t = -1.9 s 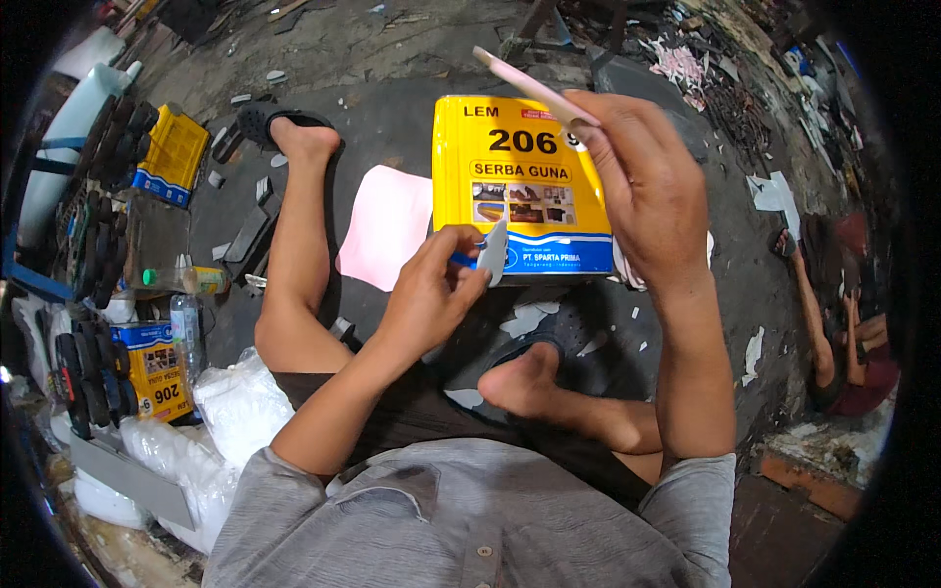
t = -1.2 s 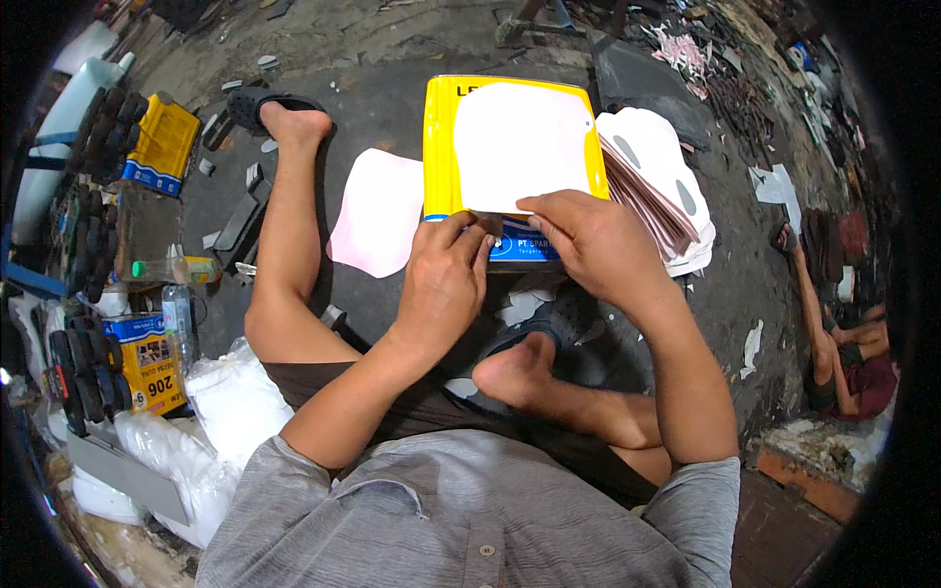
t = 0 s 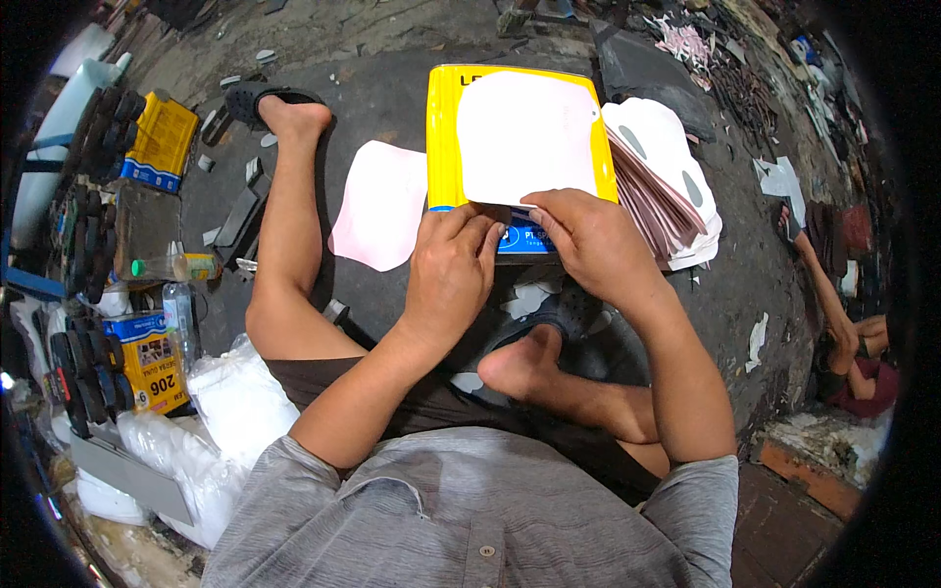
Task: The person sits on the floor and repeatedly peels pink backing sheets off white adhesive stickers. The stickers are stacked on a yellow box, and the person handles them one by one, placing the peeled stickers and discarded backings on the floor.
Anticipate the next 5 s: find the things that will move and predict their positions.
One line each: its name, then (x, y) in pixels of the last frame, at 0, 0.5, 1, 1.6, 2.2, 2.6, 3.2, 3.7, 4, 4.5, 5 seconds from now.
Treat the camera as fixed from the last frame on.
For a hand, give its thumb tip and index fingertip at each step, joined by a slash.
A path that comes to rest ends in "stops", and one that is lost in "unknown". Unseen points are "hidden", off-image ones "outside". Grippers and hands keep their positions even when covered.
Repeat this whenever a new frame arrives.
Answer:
pink and white backing sheet: (526, 140) (527, 137) (527, 149) (527, 137) (525, 137) (526, 143) (527, 158) (600, 128) (678, 146) (662, 157) (662, 157)
pink and white backing sheet: (379, 204) (379, 204) (379, 204) (379, 204) (379, 204) (379, 204) (379, 204) (379, 204) (380, 200) (377, 175) (518, 161)
left hand: (499, 230)/(489, 221) (501, 229)/(490, 222) (497, 259)/(491, 236) (500, 239)/(489, 217) (495, 231)/(486, 220) (493, 242)/(486, 226) (462, 257)/(476, 227) (382, 157)/(393, 126) (406, 249)/(400, 234) (369, 192)/(365, 169) (475, 366)/(474, 358)
right hand: (540, 214)/(534, 200) (541, 216)/(535, 200) (538, 234)/(526, 219) (541, 211)/(535, 200) (538, 213)/(531, 203) (536, 226)/(526, 211) (527, 265)/(508, 228) (668, 175)/(664, 151) (735, 196)/(741, 192) (498, 255)/(519, 175) (554, 188)/(567, 171)

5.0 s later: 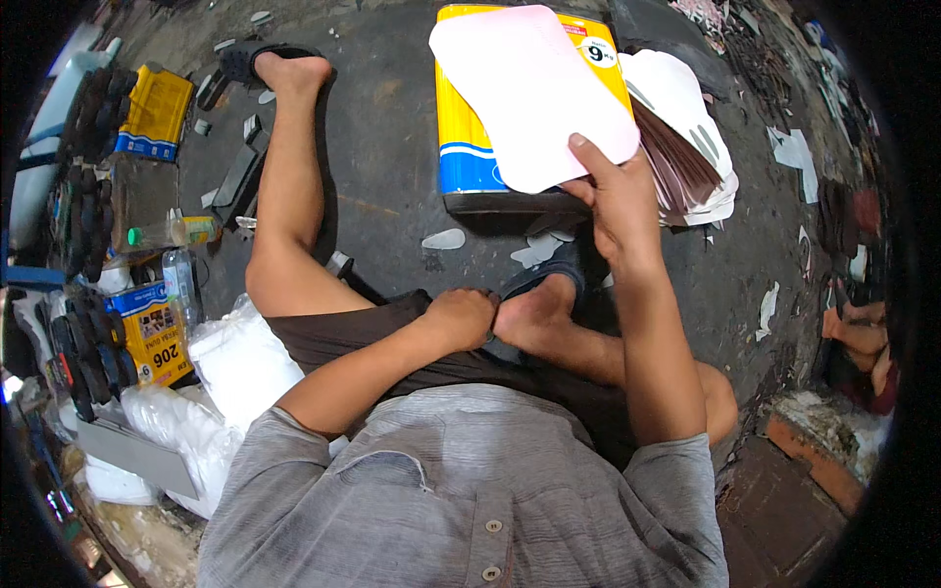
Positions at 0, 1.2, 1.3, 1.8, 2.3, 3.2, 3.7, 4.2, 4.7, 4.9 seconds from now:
pink and white backing sheet: (532, 97) (522, 96) (522, 96) (522, 96) (522, 96) (519, 94) (521, 69) (517, 62) (517, 64) (522, 76)
small grey teardrop sticker: hidden hidden hidden hidden (479, 256) (434, 210) (473, 172) (511, 138) (510, 135) (509, 151)
left hand: (486, 318)/(485, 310) (462, 261)/(462, 253) (448, 256)/(448, 250) (418, 255)/(412, 240) (455, 256)/(454, 250) (417, 224)/(417, 214) (503, 173)/(499, 158) (512, 173)/(504, 161) stops
right hand: (571, 126)/(582, 113) (515, 273)/(512, 257) (517, 266)/(517, 254) (449, 281)/(442, 264) (488, 248)/(489, 239) (548, 198)/(532, 148) (539, 159)/(539, 133) (551, 138)/(546, 114) (554, 138)/(550, 115) (543, 154)/(539, 132)

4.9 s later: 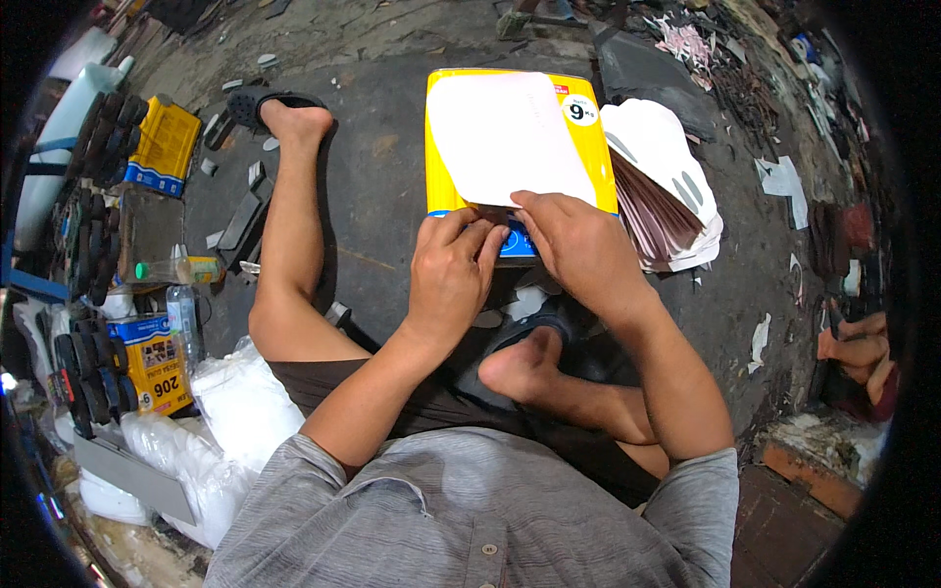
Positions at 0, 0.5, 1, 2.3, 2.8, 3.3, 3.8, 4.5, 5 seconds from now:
pink and white backing sheet: (509, 140) (508, 140) (507, 136) (510, 152) (512, 154) (510, 158) (608, 88) (521, 123) (517, 158)
left hand: (502, 234)/(490, 224) (500, 238)/(490, 227) (500, 236)/(490, 225) (511, 286)/(499, 245) (496, 282)/(486, 246) (453, 215)/(494, 190) (492, 327)/(503, 311) (458, 261)/(453, 252) (490, 247)/(485, 234)
right hand: (525, 220)/(522, 198) (523, 220)/(522, 203) (526, 214)/(524, 192) (529, 237)/(524, 225) (523, 257)/(511, 226) (519, 256)/(504, 229) (742, 93)/(717, 44) (555, 179)/(541, 153) (537, 246)/(525, 223)

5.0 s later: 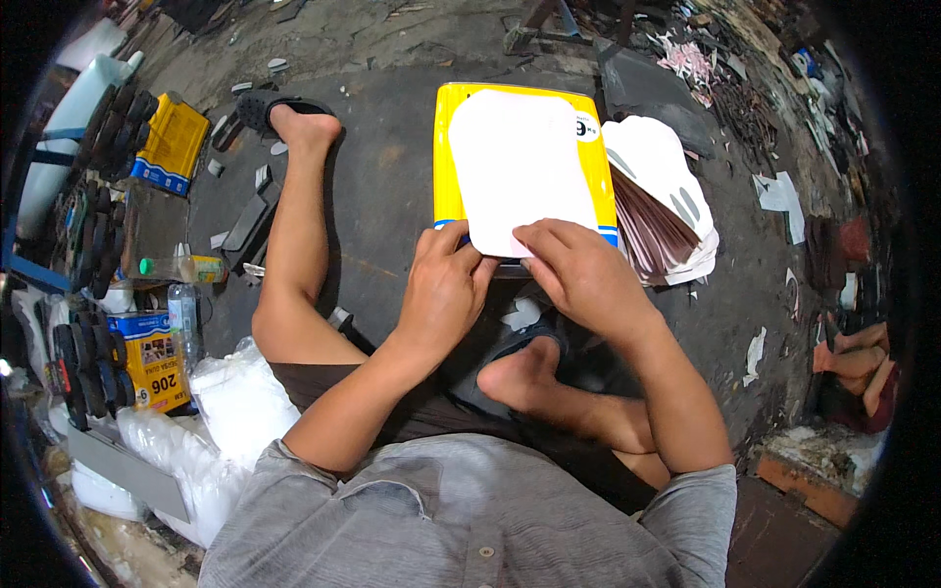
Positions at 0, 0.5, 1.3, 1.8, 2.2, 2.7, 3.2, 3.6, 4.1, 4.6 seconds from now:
pink and white backing sheet: (520, 172) (520, 157) (518, 147) (521, 162) (521, 170) (519, 179) (540, 148) (670, 162) (660, 169) (660, 169)
small grey teardrop sticker: (482, 234) (495, 232) (495, 212) hidden hidden hidden hidden hidden hidden hidden
left hand: (493, 258)/(488, 244) (500, 249)/(491, 240) (503, 243)/(492, 228) (501, 260)/(490, 247) (494, 277)/(489, 258) (438, 251)/(491, 220) (375, 250)/(375, 231) (424, 314)/(434, 288) (527, 306)/(519, 282) (535, 310)/(516, 298)
right hand: (537, 257)/(527, 235) (539, 234)/(529, 213) (549, 212)/(542, 196) (534, 242)/(526, 223) (531, 253)/(520, 236) (527, 283)/(506, 241) (615, 219)/(607, 197) (733, 216)/(735, 211) (549, 294)/(560, 287) (598, 302)/(599, 298)

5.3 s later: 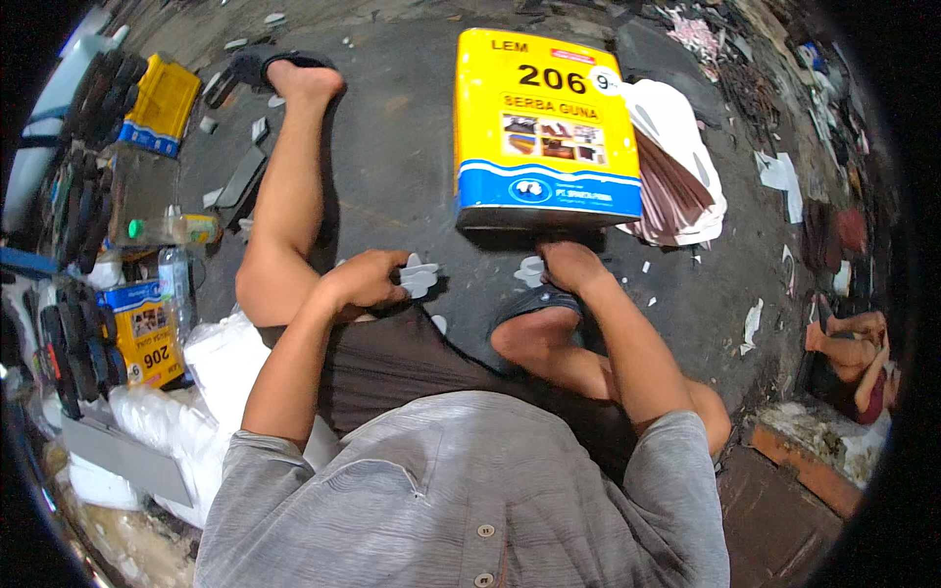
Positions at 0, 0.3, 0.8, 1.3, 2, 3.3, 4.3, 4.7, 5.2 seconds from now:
bunch of grey oval pieces: (418, 275) (404, 248) (210, 191) (213, 214) (203, 177) stops
bunch of grey oval pieces: (531, 270) (531, 271) (443, 328) (425, 215) (292, 138) hidden hidden hidden hidden
few grey oval pieces: hidden hidden hidden hidden (261, 203) (305, 198) (186, 185) hidden hidden
left hand: (402, 295)/(406, 269) (398, 271)/(394, 245) (217, 194)/(208, 188) (212, 216)/(201, 215) (330, 248)/(336, 236) (325, 225)/(308, 211) (197, 188)/(173, 179) (67, 194)/(53, 187) (420, 13)/outside
right hand: (548, 273)/(545, 257) (545, 271)/(540, 254) (452, 325)/(440, 322) (430, 229)/(438, 209) (277, 145)/(293, 120) (605, 247)/(606, 232) (750, 321)/(762, 288) (791, 243)/(787, 221) (591, 38)/(588, 17)

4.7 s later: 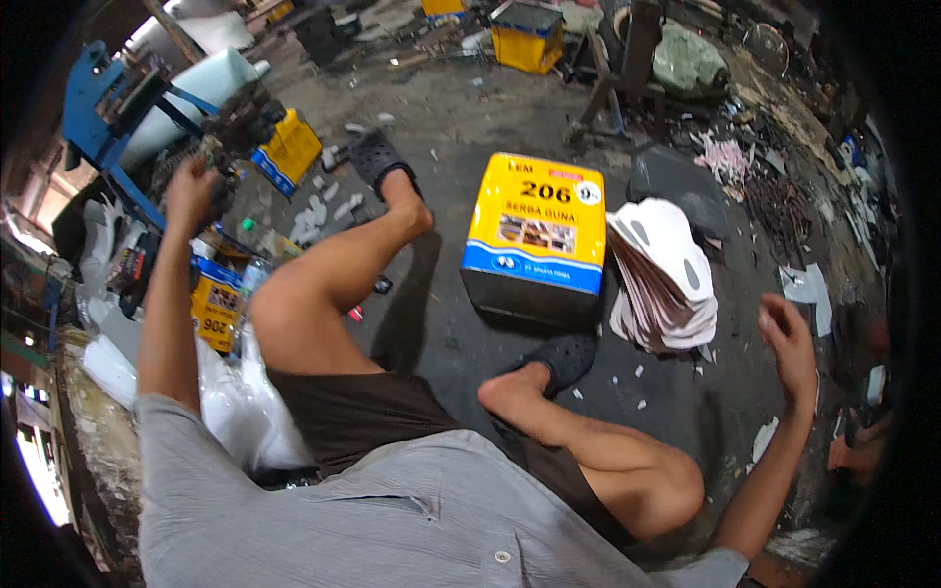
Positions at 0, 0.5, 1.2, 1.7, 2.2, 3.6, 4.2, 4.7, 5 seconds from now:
small stack of grey pieces: (352, 201) (352, 201) (352, 201) (352, 201) (352, 201) (352, 201) (329, 200) (326, 210) (323, 244)
small stack of grey pieces: (383, 118) (383, 118) (383, 118) (383, 118) (383, 118) (383, 118) (350, 126) (327, 144) hidden
left hand: (217, 170)/(206, 158) (471, 142)/(464, 126) (471, 190)/(474, 182) (366, 187)/(365, 187) (309, 408)/(303, 407) (345, 163)/(326, 166) (331, 192)/(319, 200) (319, 187)/(306, 205) (371, 192)/(359, 209)
right hand: (764, 317)/(763, 300) (584, 163)/(589, 146) (528, 208)/(539, 211) (568, 217)/(577, 200) (615, 160)/(615, 160) (392, 136)/(383, 128) (373, 136)/(360, 134) (350, 154)/(341, 154) (339, 166)/(331, 160)

